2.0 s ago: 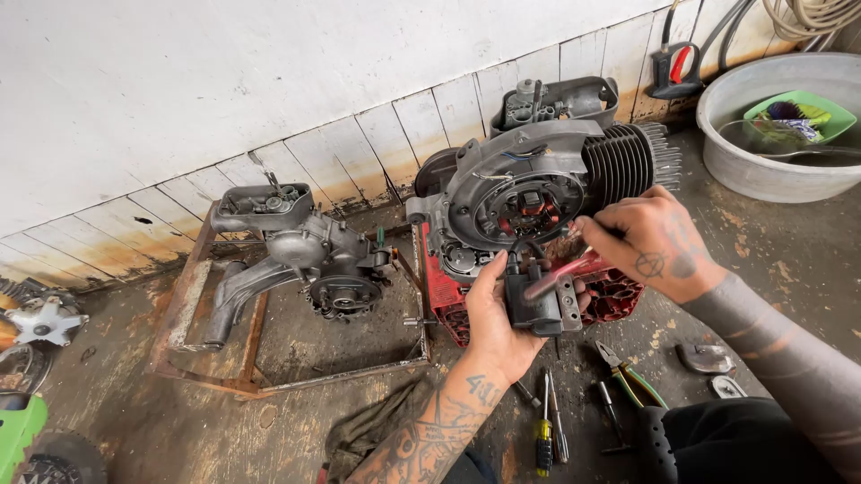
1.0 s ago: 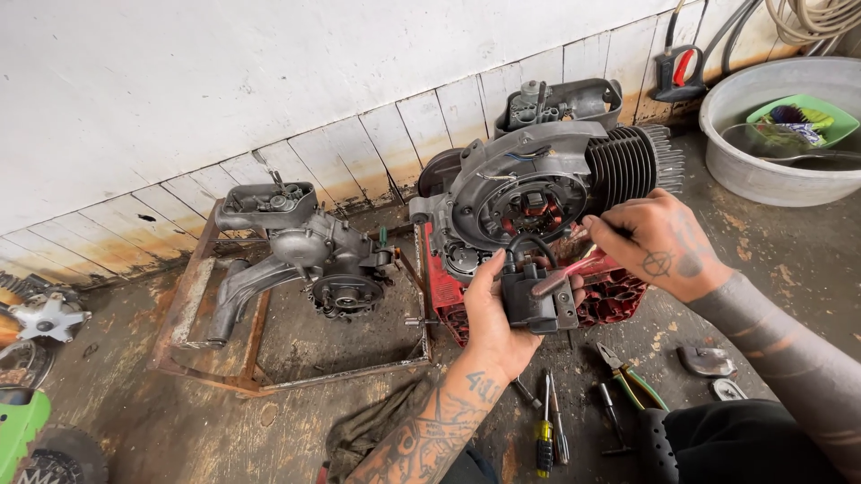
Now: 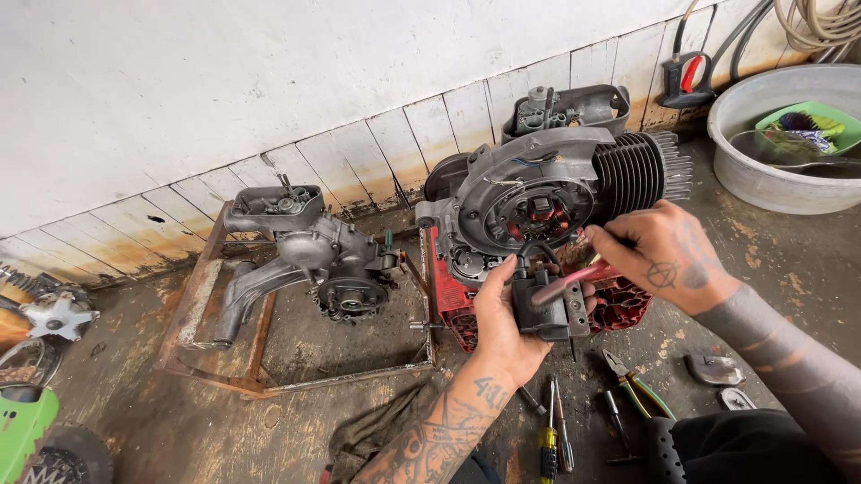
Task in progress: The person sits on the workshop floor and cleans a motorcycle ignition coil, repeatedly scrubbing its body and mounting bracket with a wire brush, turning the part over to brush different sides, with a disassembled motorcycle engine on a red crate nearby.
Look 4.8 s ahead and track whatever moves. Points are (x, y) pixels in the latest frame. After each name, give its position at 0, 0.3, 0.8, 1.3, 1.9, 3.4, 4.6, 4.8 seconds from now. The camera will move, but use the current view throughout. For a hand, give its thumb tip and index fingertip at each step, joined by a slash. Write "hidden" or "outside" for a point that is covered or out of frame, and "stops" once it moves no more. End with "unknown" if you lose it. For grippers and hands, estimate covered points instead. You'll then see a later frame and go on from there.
red-handled wire brush: (572, 278) (570, 278) (566, 289) (565, 286) (571, 270) (560, 286) (562, 293) (569, 272)

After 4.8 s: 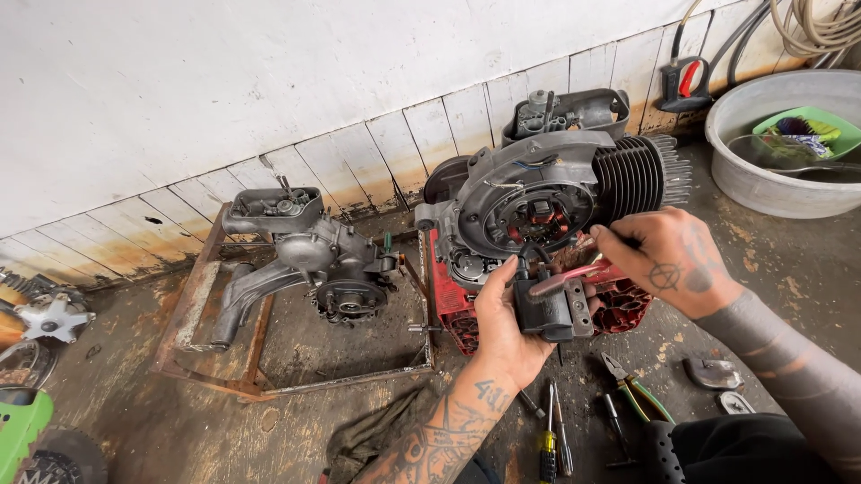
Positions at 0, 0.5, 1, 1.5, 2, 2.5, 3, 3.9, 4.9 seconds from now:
black ignition coil with metal bracket and cable: (548, 307) (548, 308) (551, 308) (548, 307) (546, 309) (550, 310) (553, 309) (542, 305) (537, 346)
red-handled wire brush: (570, 274) (563, 294) (571, 276) (563, 292) (571, 272) (566, 296) (573, 271) (575, 276) (589, 297)
left hand: (510, 261)/(552, 272) (512, 262)/(552, 272) (513, 261)/(553, 269) (512, 259)/(558, 266) (509, 259)/(561, 262) (515, 262)/(567, 261) (515, 260)/(565, 273) (503, 261)/(552, 264) (502, 292)/(539, 306)
right hand: (603, 232)/(623, 256) (591, 249)/(609, 268) (604, 234)/(624, 264) (591, 245)/(605, 269) (603, 229)/(618, 258) (591, 251)/(605, 271) (606, 228)/(626, 256) (594, 239)/(609, 264) (618, 249)/(648, 271)

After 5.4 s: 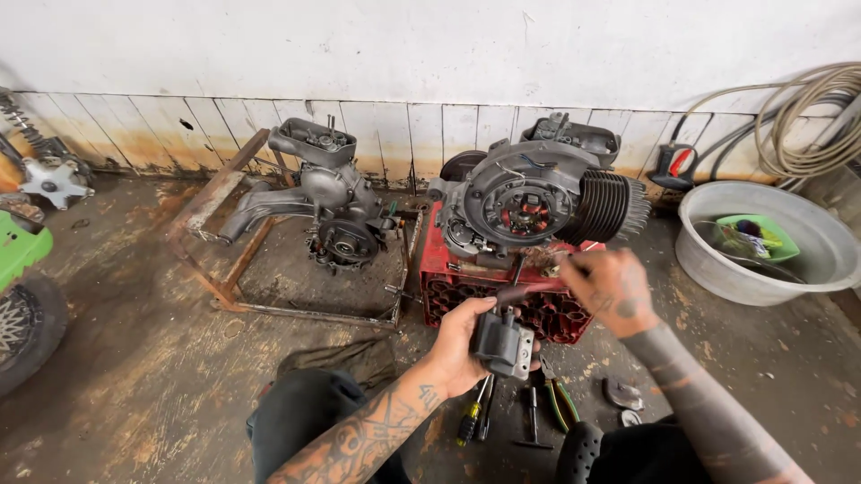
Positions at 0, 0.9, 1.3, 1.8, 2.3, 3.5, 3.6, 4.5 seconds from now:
black ignition coil with metal bracket and cable: (499, 344) (481, 386) (475, 409) (480, 413) (479, 425) (480, 432) stops
red-handled wire brush: (530, 288) (508, 381) (494, 413) (501, 423) (501, 411) (503, 423) (499, 434) (502, 430)
left hand: (488, 302)/(518, 313) (462, 368)/(476, 366) (464, 389)/(480, 382) (467, 396)/(484, 390) (462, 398)/(488, 406) (462, 405)/(484, 408) stops
right hand: (562, 258)/(576, 285) (523, 383)/(534, 405) (507, 412)/(532, 426) (517, 409)/(535, 423) (516, 420)/(535, 439) (520, 436)/(539, 452) (514, 443)/(534, 465) (517, 440)/(536, 451)

